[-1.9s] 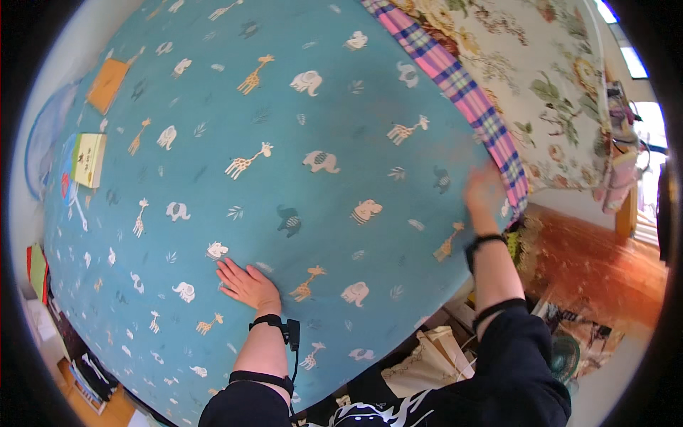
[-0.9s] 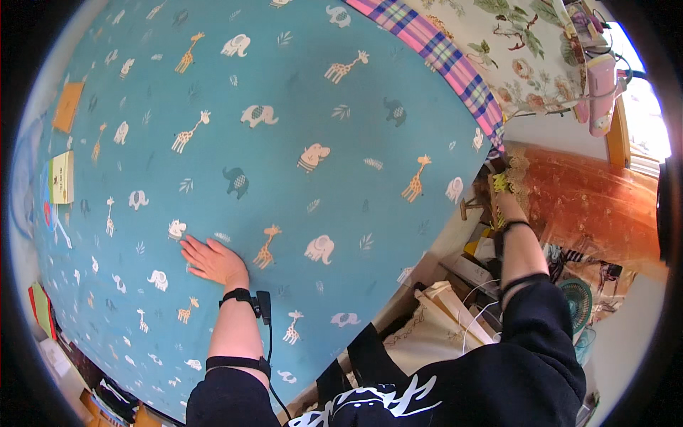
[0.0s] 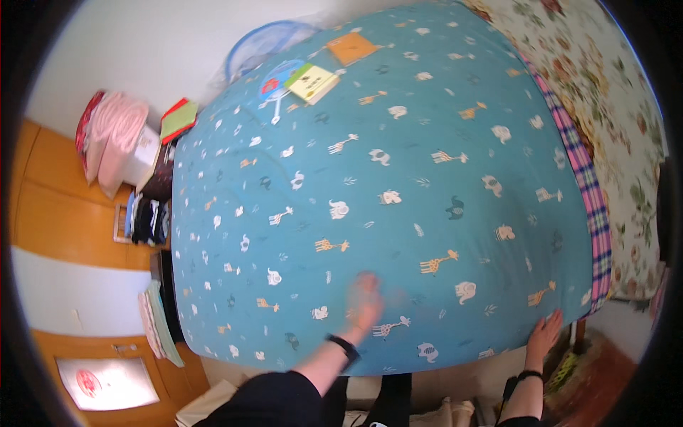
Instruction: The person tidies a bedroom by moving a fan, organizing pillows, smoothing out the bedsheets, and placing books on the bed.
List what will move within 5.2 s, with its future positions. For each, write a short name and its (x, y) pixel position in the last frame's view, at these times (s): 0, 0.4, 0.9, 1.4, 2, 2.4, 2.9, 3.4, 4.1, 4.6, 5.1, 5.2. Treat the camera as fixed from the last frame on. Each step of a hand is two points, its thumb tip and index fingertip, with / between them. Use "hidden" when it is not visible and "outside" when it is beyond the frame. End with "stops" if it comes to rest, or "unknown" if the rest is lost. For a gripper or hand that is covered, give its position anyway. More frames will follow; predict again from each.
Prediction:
orange book: (351, 48) (351, 48) (351, 48) (351, 48) (337, 48) (310, 70) (298, 85) (344, 131) (352, 134) (324, 252) (180, 375) (160, 387)
green and cream book: (312, 83) (312, 83) (312, 83) (312, 83) (312, 83) (312, 83) (302, 69) (324, 135) (329, 145) (306, 281) (201, 408) (182, 418)
round blue hand fan: (277, 80) (277, 80) (277, 80) (277, 80) (277, 80) (277, 80) (266, 81) (291, 109) (268, 139) (209, 330) outside outside
left hand: (382, 292)/(376, 273) (356, 302)/(340, 286) (270, 216)/(259, 204) (280, 150)/(271, 141) stops
right hand: (543, 321)/(558, 311) (396, 284)/(398, 262) (361, 214)/(361, 195) (356, 196)/(359, 179) (326, 53)/(328, 56) (298, 75)/(301, 75) (289, 80)/(294, 84) (328, 121)/(333, 127) (344, 134)/(348, 139) (287, 261)/(297, 259) (151, 400)/(162, 390) (136, 411)/(144, 401)

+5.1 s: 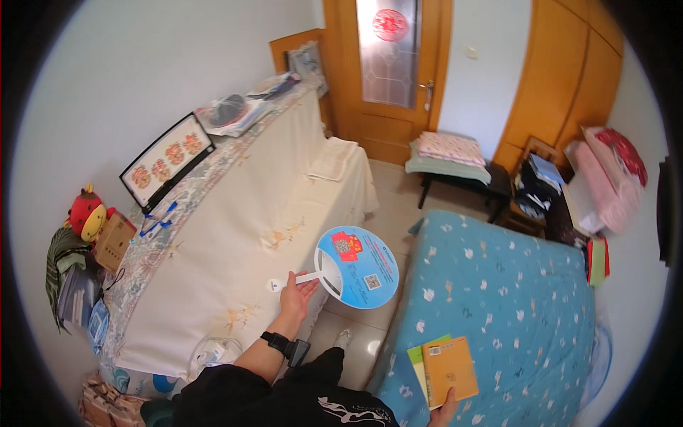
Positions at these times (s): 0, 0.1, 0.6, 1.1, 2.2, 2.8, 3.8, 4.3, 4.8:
orange book: (450, 370) (448, 347) (377, 164) (280, 60) (281, 81) (281, 81) hidden hidden hidden
green and cream book: (418, 365) (416, 344) (346, 171) (258, 68) (295, 74) hidden hidden hidden hidden
round blue hand fan: (355, 267) (333, 252) (286, 189) (268, 139) (278, 61) (277, 64) hidden hidden hidden
left hand: (287, 272)/(303, 273) (264, 259)/(281, 259) (233, 188)/(245, 191) (218, 157)/(229, 159) (246, 69)/(250, 71) (257, 78)/(266, 72) (406, 301)/(398, 303) (439, 375)/(436, 372) outside
right hand: (454, 382)/(452, 371) (452, 360)/(451, 349) (378, 167)/(379, 167) (285, 55)/(283, 57) (407, 148)/(406, 150) (425, 234)/(426, 239) outside outside outside

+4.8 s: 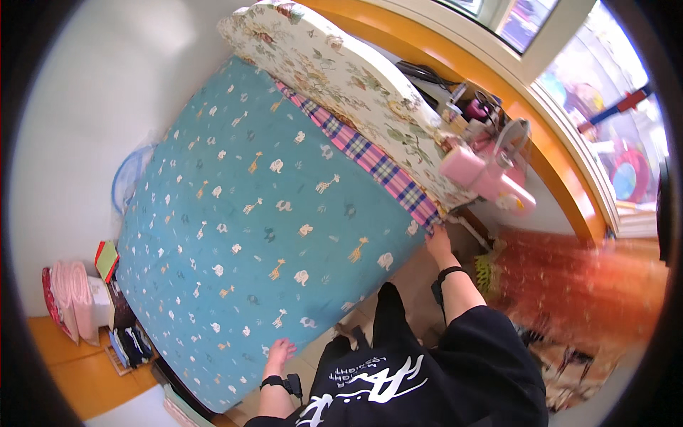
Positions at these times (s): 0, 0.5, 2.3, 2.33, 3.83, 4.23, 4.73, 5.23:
pink plaid sheet: (368, 157) (362, 152) (371, 135) (373, 136) (361, 130) (343, 119) (322, 106) (321, 105)
left hand: (284, 337)/(285, 336) (345, 257)/(345, 257) (385, 155)/(383, 149) (384, 154)/(381, 147) (400, 167)/(399, 158) (404, 173)/(400, 159) (340, 231)/(330, 218) (305, 209)/(293, 203)
right hand: (426, 237)/(434, 225) (434, 212)/(436, 208) (422, 201)/(430, 190) (422, 200)/(430, 189) (431, 196)/(438, 195) (435, 200)/(437, 201) (425, 245)/(423, 251) (344, 127)/(343, 120)

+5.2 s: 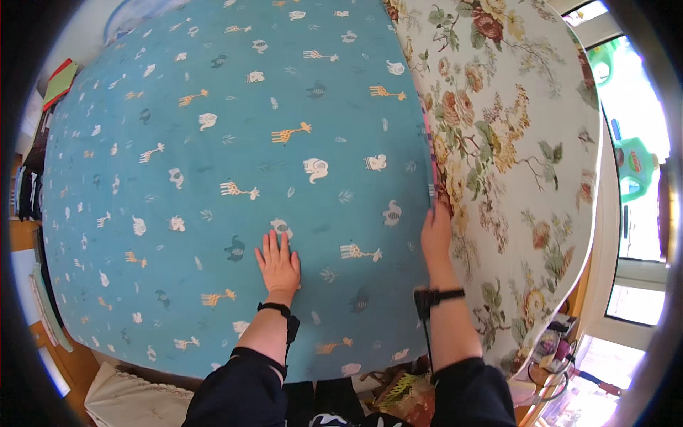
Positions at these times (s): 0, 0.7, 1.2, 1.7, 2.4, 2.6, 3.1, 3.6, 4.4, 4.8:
pink plaid sheet: (431, 155) (416, 94) (418, 96) hidden hidden hidden hidden hidden hidden hidden
right hand: (429, 209)/(436, 198) (425, 130)/(428, 127) (406, 144)/(419, 131) (413, 127)/(416, 134) (393, 81)/(391, 92) (401, 109)/(409, 111) (418, 197)/(428, 194) (418, 179)/(419, 180) (422, 254)/(430, 248) (405, 181)/(413, 175)

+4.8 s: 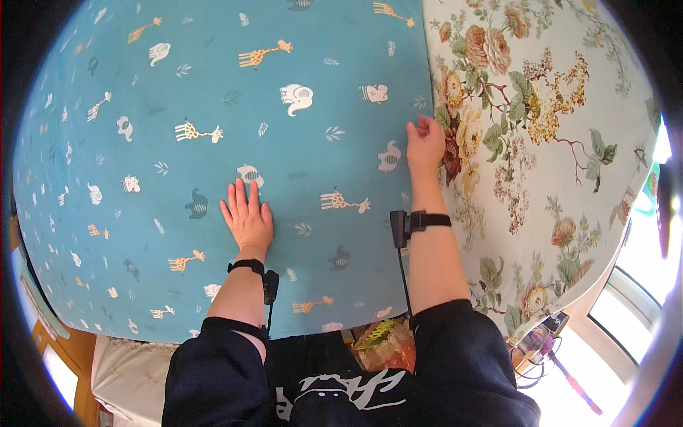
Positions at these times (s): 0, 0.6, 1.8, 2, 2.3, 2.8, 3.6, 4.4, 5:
left hand: (260, 203)/(249, 181) (256, 206)/(245, 183) (269, 213)/(261, 191) (311, 313)/(315, 300) (302, 298)/(310, 286) (409, 191)/(421, 169) (273, 230)/(277, 206) (165, 178)/(147, 164) (142, 188)/(125, 185)
right hand: (407, 124)/(418, 118) (398, 161)/(402, 163) (388, 338)/(392, 335) (373, 261)/(393, 247) (333, 118)/(367, 96) (377, 347)/(386, 343) (390, 275)/(406, 265) (352, 112)/(367, 88) (374, 46)/(391, 28)

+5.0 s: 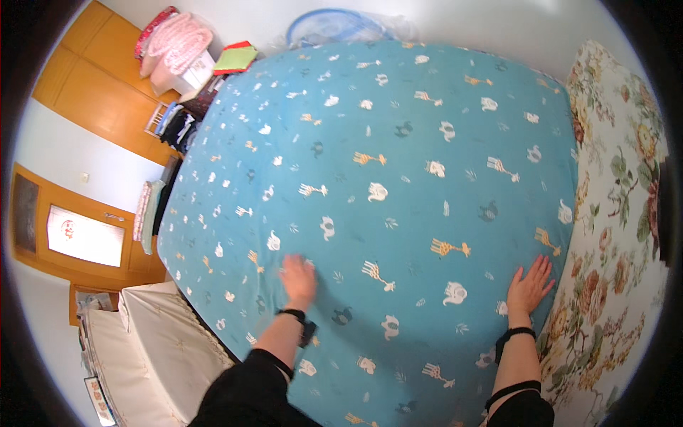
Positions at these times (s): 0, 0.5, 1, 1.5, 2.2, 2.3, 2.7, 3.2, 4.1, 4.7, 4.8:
teal animal-print bedsheet: (357, 208) (357, 208) (357, 208) (357, 208) (397, 120) (402, 117) (403, 105) (356, 160) (321, 168) (341, 125) (341, 125)
pink plaid sheet: hidden hidden (523, 70) (523, 70) (523, 70) (523, 70) (523, 70) (523, 70) (523, 70) (465, 142) (460, 142)
left hand: (319, 267)/(308, 253) (433, 180)/(435, 160) (444, 141)/(438, 124) (442, 149)/(435, 132) (443, 151)/(436, 135) (443, 150)/(436, 134) (440, 142)/(434, 125) (331, 196)/(344, 198) (284, 254)/(280, 249) (439, 150)/(426, 134) (439, 151)/(426, 135)
right hand: (525, 268)/(543, 254) (517, 274)/(538, 260) (514, 284)/(536, 269) (574, 162)/(578, 164) (575, 92)/(578, 92) (575, 90)/(579, 93) (521, 113)/(524, 127) (410, 266)/(412, 272) (446, 242)/(443, 234) (557, 105)/(571, 104) (557, 103)/(571, 102)

